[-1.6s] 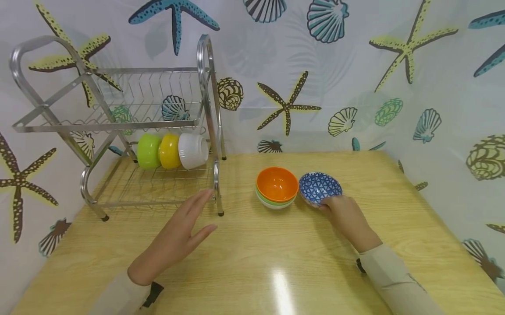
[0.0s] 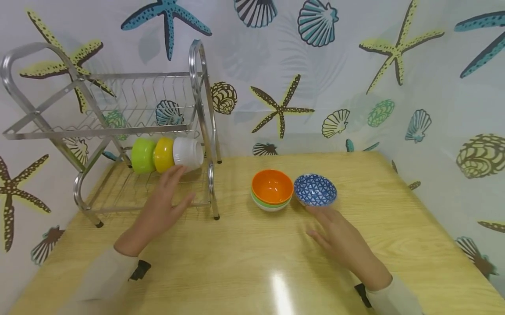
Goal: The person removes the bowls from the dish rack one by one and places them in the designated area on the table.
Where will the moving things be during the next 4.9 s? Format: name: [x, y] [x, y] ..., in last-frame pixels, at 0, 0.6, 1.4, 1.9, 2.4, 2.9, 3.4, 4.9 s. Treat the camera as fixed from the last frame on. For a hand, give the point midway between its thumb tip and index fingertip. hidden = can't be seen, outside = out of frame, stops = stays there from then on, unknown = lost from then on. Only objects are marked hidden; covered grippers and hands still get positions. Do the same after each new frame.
left hand: [195, 179] [181, 158] [183, 154] [185, 158] stops
right hand: [306, 215] [307, 220] [301, 223] [302, 225] stops

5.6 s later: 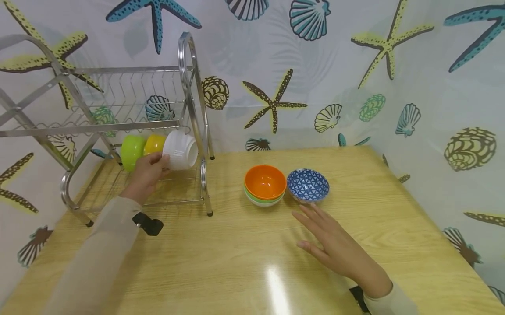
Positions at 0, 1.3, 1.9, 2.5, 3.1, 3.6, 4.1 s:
white ribbed bowl with dark rim: [180, 150] [170, 161] [167, 170] [170, 179] [196, 196] [212, 208] [229, 220]
left hand: [173, 154] [162, 165] [156, 176] [159, 186] [179, 206] [200, 218] [218, 236]
right hand: [295, 224] [291, 226] [291, 226] [289, 226] [288, 227] [286, 225] [283, 226]

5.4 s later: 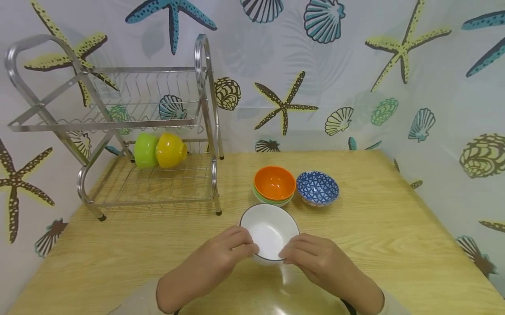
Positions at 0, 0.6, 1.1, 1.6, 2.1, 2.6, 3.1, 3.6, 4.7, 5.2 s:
white ribbed bowl with dark rim: [269, 232] [272, 230] [274, 228] [295, 212] [323, 198] [354, 190] [369, 187] [368, 189] [359, 188] [358, 187]
left hand: [253, 250] [257, 248] [263, 246] [243, 213] [223, 199] [212, 196] [203, 194] stops
right hand: [283, 254] [288, 251] [289, 249] [308, 234] [331, 220] [356, 209] [367, 202] [365, 199] [353, 197] [351, 197]

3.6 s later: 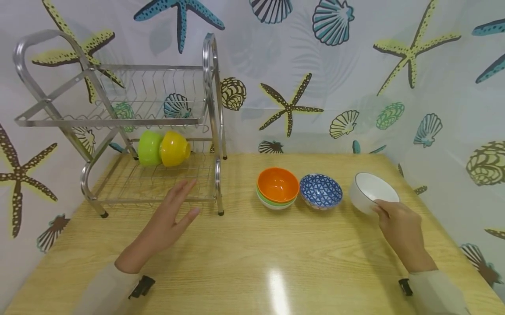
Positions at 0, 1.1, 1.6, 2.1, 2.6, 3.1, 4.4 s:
white ribbed bowl with dark rim: [374, 193] [364, 192] stops
left hand: [202, 192] [203, 193] [204, 194] [204, 195] [203, 191] [197, 178] [173, 146]
right hand: [369, 203] [357, 201] [355, 201] [352, 202] [332, 213] [315, 224] [311, 235]

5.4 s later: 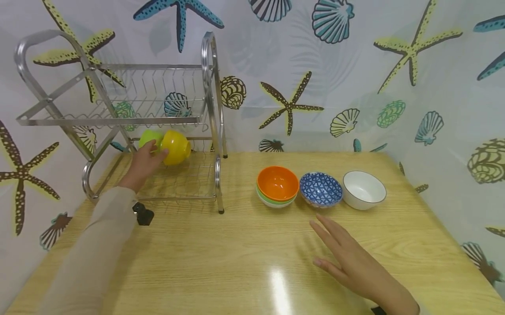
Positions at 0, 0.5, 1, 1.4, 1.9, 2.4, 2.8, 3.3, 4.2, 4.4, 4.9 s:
left hand: [168, 144] [174, 148] [176, 149] [175, 151] [172, 150] [170, 150] [171, 150] [170, 151] [174, 151] [175, 151] [173, 157]

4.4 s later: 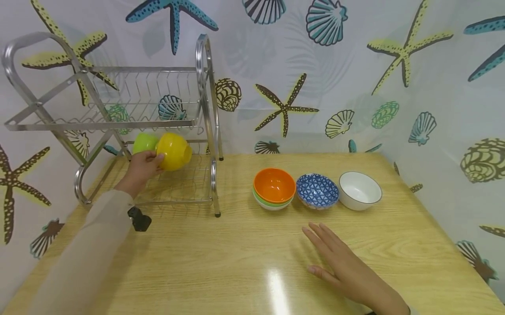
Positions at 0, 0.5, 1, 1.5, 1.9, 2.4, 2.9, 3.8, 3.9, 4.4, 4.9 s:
yellow bowl: [174, 151] [174, 155] [173, 162] [168, 172] [175, 183] [193, 197] [213, 211] [259, 233] [262, 235] [270, 241] [276, 245]
left hand: [169, 154] [168, 160] [166, 168] [160, 179] [166, 189] [179, 199] [197, 215] [247, 245] [248, 247] [256, 253] [261, 260]
right hand: [304, 243] [303, 243] [305, 240] [308, 236] [308, 234] [306, 232] [305, 233] [298, 241] [295, 244] [289, 258] [291, 266]

